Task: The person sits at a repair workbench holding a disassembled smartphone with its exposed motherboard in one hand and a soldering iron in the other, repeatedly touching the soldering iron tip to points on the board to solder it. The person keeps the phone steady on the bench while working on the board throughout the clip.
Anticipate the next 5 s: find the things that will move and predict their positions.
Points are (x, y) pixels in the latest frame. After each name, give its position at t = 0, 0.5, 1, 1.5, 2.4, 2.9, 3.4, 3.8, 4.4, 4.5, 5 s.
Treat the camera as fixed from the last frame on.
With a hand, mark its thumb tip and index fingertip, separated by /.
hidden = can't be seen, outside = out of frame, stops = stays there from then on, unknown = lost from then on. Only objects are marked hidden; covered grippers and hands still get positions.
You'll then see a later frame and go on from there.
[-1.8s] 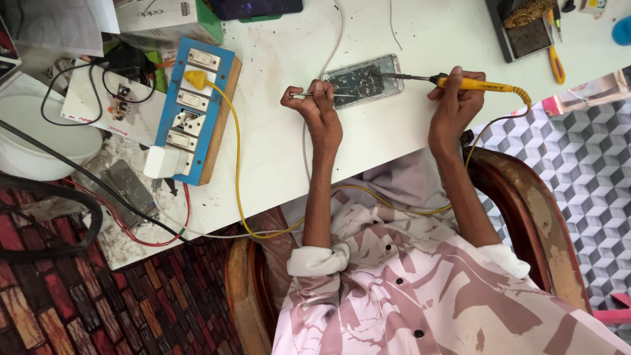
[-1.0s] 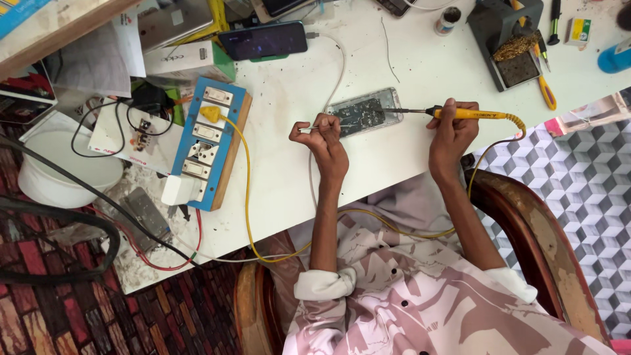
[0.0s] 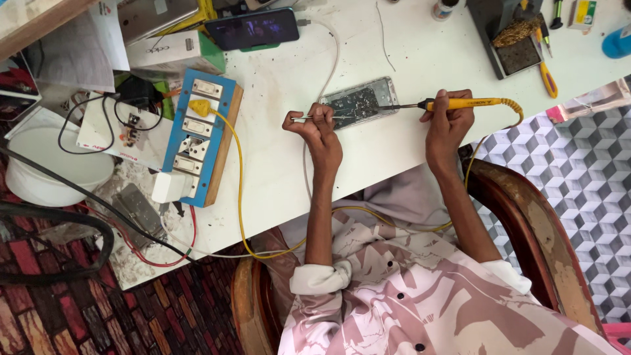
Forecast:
yellow soldering iron: (454, 104) (454, 104) (458, 107) (453, 105) (608, 87) (614, 38) (612, 52) (611, 57) (478, 93) (467, 94) (462, 104)
right hand: (443, 90)/(441, 101) (443, 91)/(440, 102) (448, 93)/(445, 101) (443, 91)/(442, 103) (607, 64)/(592, 68) (609, 23)/(592, 45) (603, 42)/(579, 80) outside/(598, 89) (469, 77)/(461, 95) (462, 78)/(454, 97) (454, 87)/(449, 103)

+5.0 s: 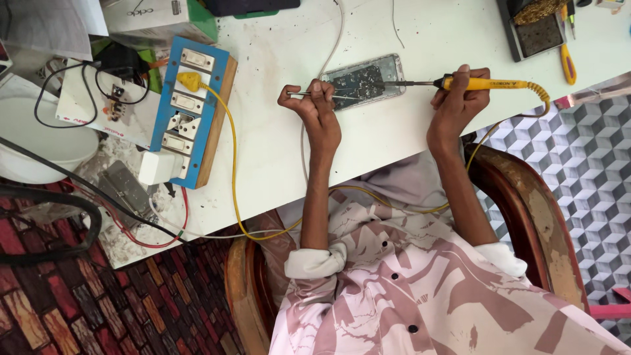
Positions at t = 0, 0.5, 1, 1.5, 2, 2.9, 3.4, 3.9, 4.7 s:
yellow soldering iron: (473, 84) (461, 82) (461, 79) (461, 74) (459, 74) (458, 73) (454, 78) (450, 79) (461, 77)
left hand: (317, 84)/(308, 90) (313, 84)/(304, 90) (316, 82)/(307, 88) (319, 79)/(310, 83) (318, 82)/(309, 86) (317, 80)/(308, 84) stops
right hand: (467, 64)/(459, 82) (452, 66)/(450, 84) (450, 63)/(447, 82) (450, 59)/(445, 77) (448, 60)/(443, 79) (445, 58)/(442, 76) (440, 63)/(438, 81) (437, 65)/(436, 82) (449, 64)/(444, 80)

